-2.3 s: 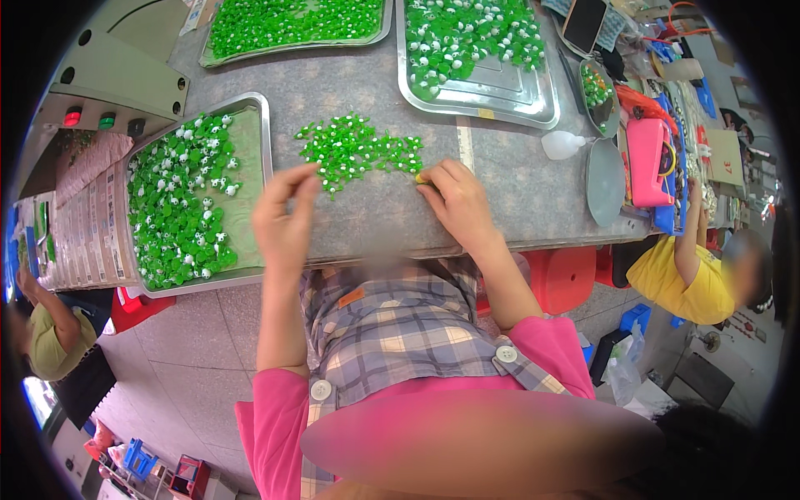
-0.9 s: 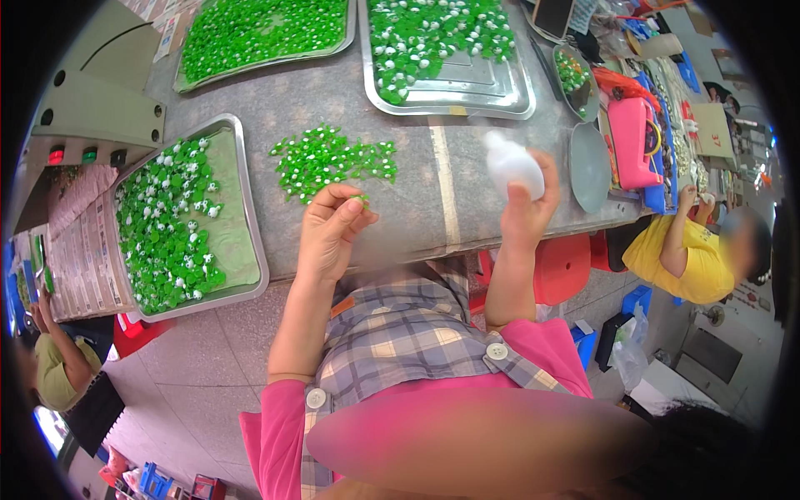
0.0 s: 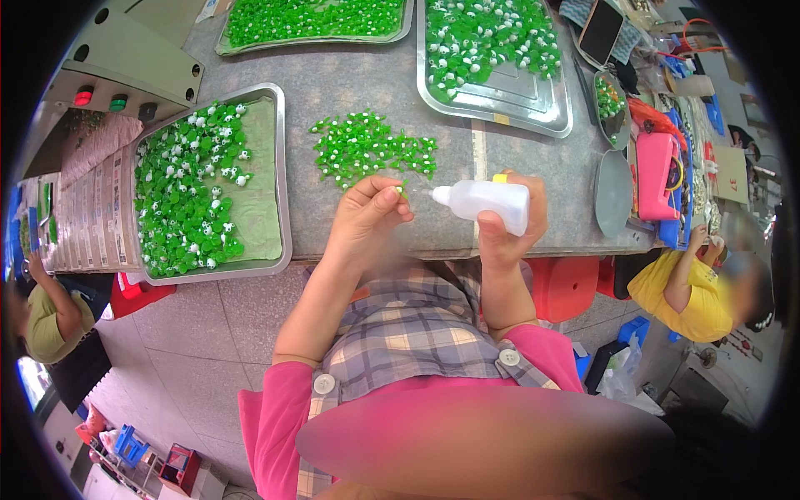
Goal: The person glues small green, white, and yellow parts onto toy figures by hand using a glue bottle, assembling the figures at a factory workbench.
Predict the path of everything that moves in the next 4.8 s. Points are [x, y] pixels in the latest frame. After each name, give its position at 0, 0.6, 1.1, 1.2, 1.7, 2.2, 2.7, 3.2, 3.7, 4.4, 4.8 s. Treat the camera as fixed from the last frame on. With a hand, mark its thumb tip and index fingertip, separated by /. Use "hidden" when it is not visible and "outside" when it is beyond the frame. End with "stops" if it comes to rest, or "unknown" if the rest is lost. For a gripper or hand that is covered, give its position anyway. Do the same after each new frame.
white plastic glue bottle: [488, 204] [503, 205] [491, 203] [513, 202] [573, 166] stops
small green plastic part: [401, 191] [399, 188] [401, 187] [401, 187] [385, 173] [380, 170] [393, 178] [415, 188] [417, 188] [412, 185] [417, 189]
green and white toy figure: hidden hidden hidden hidden hidden [439, 92] [460, 130] [429, 188] [431, 188] [433, 187] [426, 191]
right hand: [474, 218]/[506, 180] [508, 221]/[519, 183] [485, 219]/[509, 181] [506, 213]/[529, 182] [568, 163]/[581, 155] [454, 93]/[451, 82] [466, 139]/[467, 123] [436, 194]/[433, 177] [434, 193]/[437, 176] [436, 192]/[437, 175] [429, 196]/[432, 179]

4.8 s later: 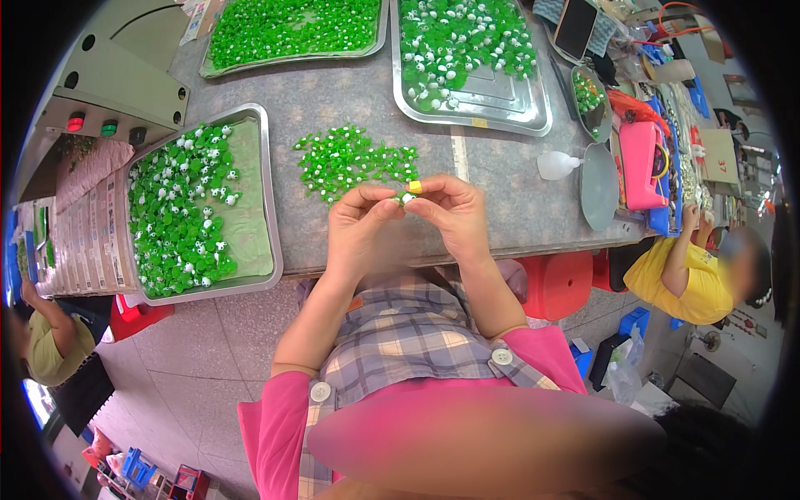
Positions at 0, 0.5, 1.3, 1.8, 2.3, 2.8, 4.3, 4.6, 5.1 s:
white plastic glue bottle: [556, 165] [556, 165] [556, 165] [556, 165] [556, 165] [556, 165] [477, 207] [465, 204] [474, 200]
small green plastic part: [400, 197] [403, 205] [405, 213] [315, 189] hidden hidden hidden hidden hidden
green and white toy figure: [409, 199] [410, 205] [411, 212] [318, 184] [242, 144] stops
small green plastic part: hidden hidden hidden hidden [447, 165] [436, 172] [381, 199] stops
left hand: [393, 201]/[391, 194] [398, 210]/[394, 203] [402, 219]/[397, 210] [310, 194]/[304, 187] [295, 185]/[287, 170] [369, 203]/[368, 192] [372, 198]/[374, 190] [373, 199]/[375, 189] [373, 198]/[379, 195]
right hand: [412, 204]/[414, 187] [419, 206]/[419, 191] [419, 209]/[409, 200] [435, 180]/[431, 172] [453, 174]/[460, 165] [442, 177]/[453, 170] [461, 225]/[494, 185] [451, 219]/[482, 180] [460, 214]/[489, 176]

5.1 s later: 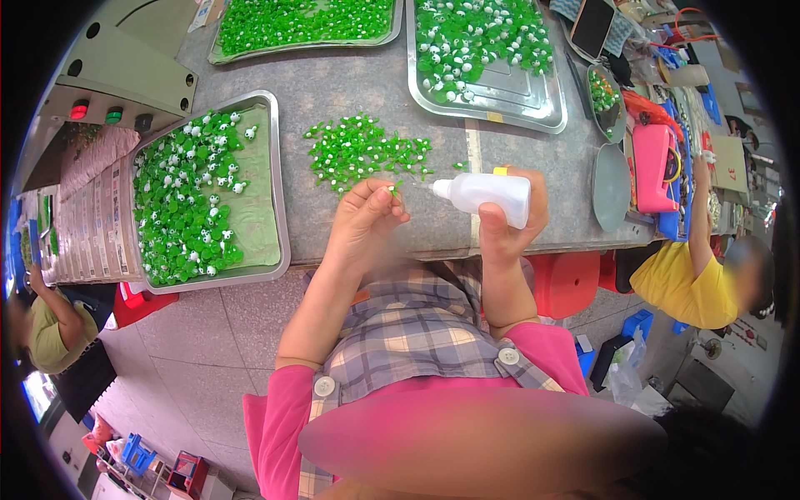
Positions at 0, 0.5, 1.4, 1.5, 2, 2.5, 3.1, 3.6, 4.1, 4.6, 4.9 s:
white plastic glue bottle: [489, 196] [494, 201] [568, 147] [569, 155] stops
small green plastic part: [394, 190] [393, 189] [383, 181] [385, 182] [387, 183] [418, 199] [402, 188] [403, 192] [410, 203] [407, 205] [299, 170]
green and white toy figure: hidden hidden hidden hidden [498, 96] [429, 170] [422, 190] [412, 193] [418, 204] [412, 203] [303, 165]
left hand: [385, 190]/[391, 186] [384, 191]/[385, 180] [375, 184]/[374, 172] [376, 182]/[377, 172] [377, 184]/[378, 173] [410, 196]/[413, 190] [390, 187]/[391, 179] [399, 195]/[397, 188] [403, 206]/[404, 201] [403, 212]/[397, 205] [295, 179]/[287, 171]
right hand: [474, 210]/[505, 172] [491, 216]/[513, 176] [563, 151]/[571, 138] [565, 154]/[575, 144] [496, 100]/[505, 87] [437, 174]/[427, 152] [425, 197]/[427, 180] [421, 199]/[422, 182] [424, 205]/[416, 190] [423, 201]/[413, 190] [472, 167]/[480, 157]

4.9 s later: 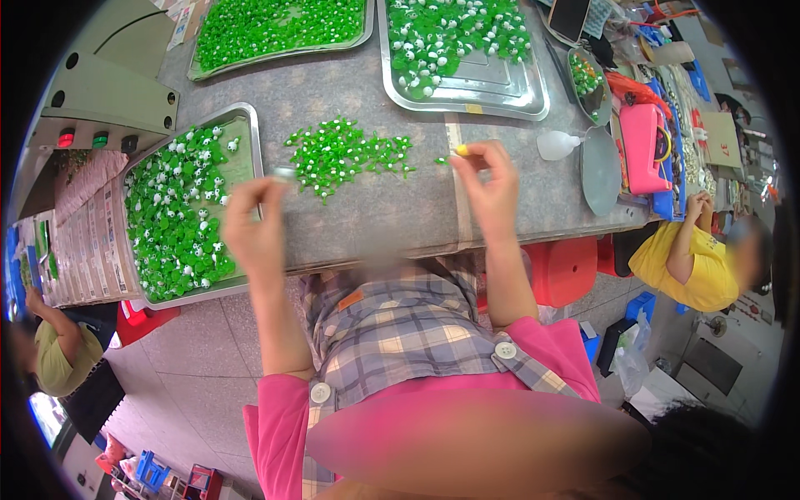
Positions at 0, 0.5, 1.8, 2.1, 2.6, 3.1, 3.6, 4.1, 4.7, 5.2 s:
white plastic glue bottle: [556, 145] [556, 145] [477, 192] [465, 192] [473, 186] [477, 189] [477, 190] [557, 140] stops
small green plastic part: [441, 160] [418, 184] [382, 190] [381, 189] [381, 186] [382, 186] [380, 185] [370, 182] [364, 183] [405, 193]
green and white toy figure: hidden hidden hidden hidden hidden hidden hidden hidden [422, 91] [414, 133]
left hand: [278, 187]/[270, 180] [388, 195]/[391, 182] [370, 190]/[372, 182] unknown
right hand: [453, 161]/[462, 150] [428, 188]/[439, 180] [476, 207]/[503, 166] [450, 208]/[485, 164] [463, 199]/[490, 164] [482, 205]/[496, 169] [473, 201]/[494, 169] [547, 137]/[559, 128] [431, 91]/[435, 84] [416, 191]/[411, 155]

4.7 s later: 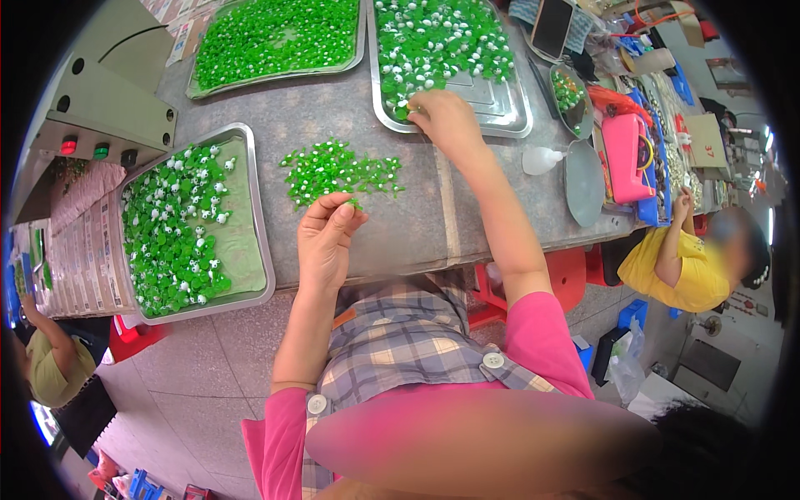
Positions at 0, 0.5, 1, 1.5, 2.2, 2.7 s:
small green plastic part: [354, 204] [393, 212] [378, 212] [378, 205] [388, 218] [384, 221]
green and white toy figure: [408, 112] [400, 154] [392, 209] [389, 204] [395, 216] [390, 219]
left hand: [347, 205]/[346, 197] [382, 212]/[382, 201] [372, 211]/[375, 202] [368, 208]/[369, 200] [382, 221]/[381, 214] [382, 229]/[377, 221]
right hand: [416, 113]/[420, 106] [403, 210]/[397, 176] [400, 213]/[392, 198] [397, 209]/[393, 192] [404, 215]/[393, 203] [398, 216]/[387, 208]

